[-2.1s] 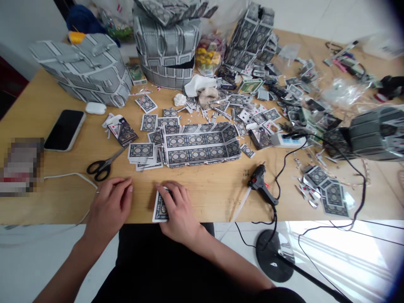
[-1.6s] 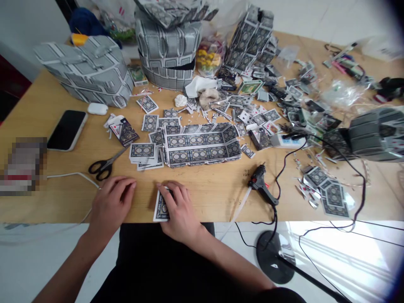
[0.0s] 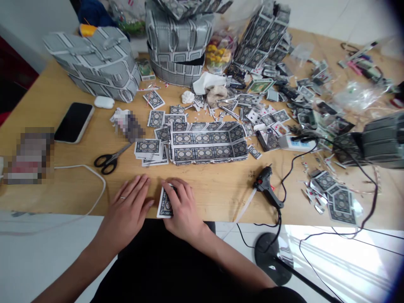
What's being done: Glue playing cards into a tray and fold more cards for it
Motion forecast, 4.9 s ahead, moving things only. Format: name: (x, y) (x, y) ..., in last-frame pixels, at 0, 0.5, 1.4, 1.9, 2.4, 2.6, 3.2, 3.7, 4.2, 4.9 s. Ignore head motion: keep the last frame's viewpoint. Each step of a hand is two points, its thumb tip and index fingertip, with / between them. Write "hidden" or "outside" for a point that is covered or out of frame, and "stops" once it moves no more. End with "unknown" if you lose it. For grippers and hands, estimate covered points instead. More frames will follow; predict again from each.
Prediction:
black-patterned playing card: (168, 202) (169, 202) (168, 202) (168, 202) (168, 202) (168, 202) (168, 201) (167, 202) (168, 202) (192, 193)
left hand: (152, 201)/(153, 179) (131, 201)/(134, 196) (132, 209)/(140, 202) (130, 209)/(140, 203) (130, 204)/(138, 200) (130, 205)/(134, 205) (105, 233)/(100, 240) (126, 237)/(128, 240) (130, 225)/(131, 204) (194, 209)/(182, 217)
right hand: (167, 211)/(161, 181) (167, 211)/(162, 181) (168, 212)/(162, 181) (168, 212)/(162, 180) (167, 211)/(162, 180) (168, 210)/(161, 180) (169, 212)/(161, 181) (169, 211)/(161, 182) (169, 209)/(161, 182) (174, 205)/(186, 177)

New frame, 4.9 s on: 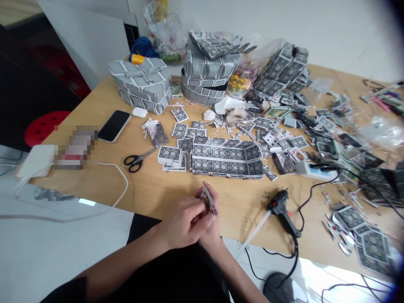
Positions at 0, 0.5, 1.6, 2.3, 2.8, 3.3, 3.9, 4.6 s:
black-patterned playing card: (208, 201) (201, 204) (198, 203) (198, 200) (198, 200) (197, 198) stops
left hand: (210, 216)/(197, 223) (213, 231)/(195, 220) (207, 221)/(191, 222) (208, 221)/(193, 221) (208, 220)/(192, 221) (203, 214)/(191, 218) (204, 217)/(193, 219) (200, 208)/(193, 219)
right hand: (188, 211)/(203, 186) (188, 209)/(195, 187) (186, 210)/(190, 185) (185, 211)/(193, 184) stops

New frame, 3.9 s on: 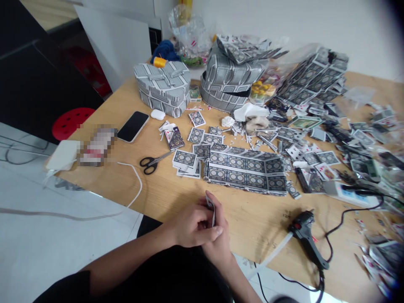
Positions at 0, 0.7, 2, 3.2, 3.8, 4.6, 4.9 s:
clear plastic ruler: hidden hidden hidden hidden hidden (223, 188) (230, 207)
left hand: (221, 231)/(208, 232) (217, 222)/(208, 232) (182, 184)/(183, 186) (182, 179)/(178, 175) (182, 174)/(178, 179) (191, 201)/(191, 203) (195, 213)/(195, 214)
right hand: (199, 221)/(208, 194) (200, 219)/(209, 193) (213, 210)/(216, 203) (204, 213)/(207, 206) (204, 213)/(207, 207) (205, 214)/(204, 208) (209, 214)/(206, 211)

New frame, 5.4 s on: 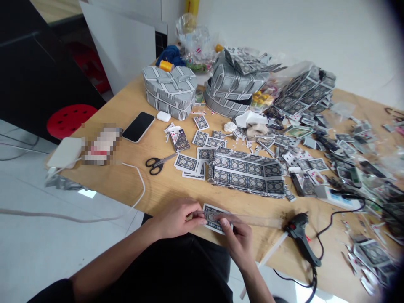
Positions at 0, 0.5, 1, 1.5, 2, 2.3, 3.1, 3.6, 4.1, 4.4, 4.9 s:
black-patterned playing card: (217, 219) (217, 219) (218, 218) (216, 219) (216, 218) (218, 217) (219, 217) (217, 217) (221, 218) (223, 217) (225, 215)
left hand: (204, 221)/(199, 222) (205, 220)/(198, 221) (203, 218)/(201, 221) (199, 220)/(201, 221) (198, 222)/(201, 222) (205, 221)/(201, 221) (203, 220)/(201, 221) (198, 219)/(198, 221) (206, 219)/(200, 222) (208, 215)/(196, 219) (210, 209)/(205, 213)
right hand: (220, 219)/(213, 219) (221, 218)/(213, 218) (221, 218)/(214, 217) (219, 217)/(212, 218) (221, 217)/(213, 219) (221, 217)/(214, 219) (221, 216)/(215, 219) (220, 215)/(213, 217) (223, 215)/(218, 217) (225, 217)/(218, 217) (228, 214)/(221, 213)

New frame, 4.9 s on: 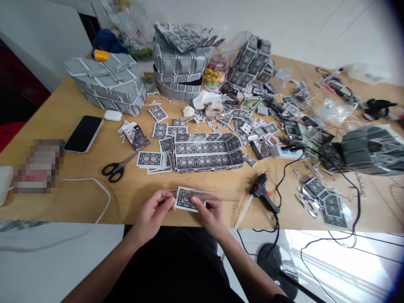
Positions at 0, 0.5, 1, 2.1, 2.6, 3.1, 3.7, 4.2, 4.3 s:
left hand: (174, 198)/(173, 204) (173, 198)/(172, 204) (167, 200)/(167, 208) (177, 196)/(176, 200) (176, 208)/(172, 214) (166, 210)/(161, 209) (177, 204)/(173, 210) (178, 200)/(176, 202) (178, 202)/(177, 205)
right hand: (192, 198)/(187, 199) (192, 197)/(187, 198) (199, 193)/(193, 196) (196, 195)/(191, 198) (197, 195)/(192, 197) (197, 195)/(192, 199) (193, 196)/(189, 200) stops

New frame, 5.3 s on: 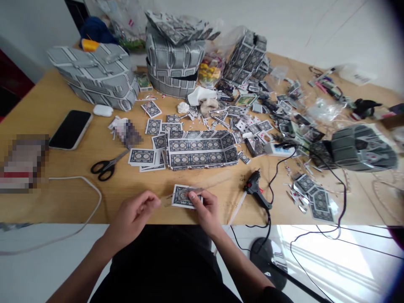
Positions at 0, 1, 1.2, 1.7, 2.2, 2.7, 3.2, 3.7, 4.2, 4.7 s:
black-patterned playing card: (187, 197) (185, 197) (184, 198) (186, 198) (187, 198) (185, 201) (183, 202) (183, 199) (179, 198) (181, 177)
clear plastic ruler: (196, 190) (201, 190) (201, 192) (201, 191) (203, 189) (197, 192) (197, 191) (194, 186) (171, 193) (145, 185)
left hand: (160, 201)/(157, 209) (165, 202)/(162, 207) (163, 203)/(159, 208) (158, 203)/(156, 210) (175, 242)/(164, 246) (162, 210)/(160, 215) (170, 208)/(167, 212) (170, 217)/(170, 211) (157, 217)/(150, 226) (142, 206)/(139, 186)
right hand: (190, 193)/(186, 199) (188, 195)/(185, 198) (187, 197)/(183, 200) (189, 195)/(185, 198) (190, 194)/(187, 197) (186, 198)/(183, 202) (184, 199)/(182, 205) (182, 199)/(180, 204) (182, 198)/(177, 197) (184, 179)/(180, 166)

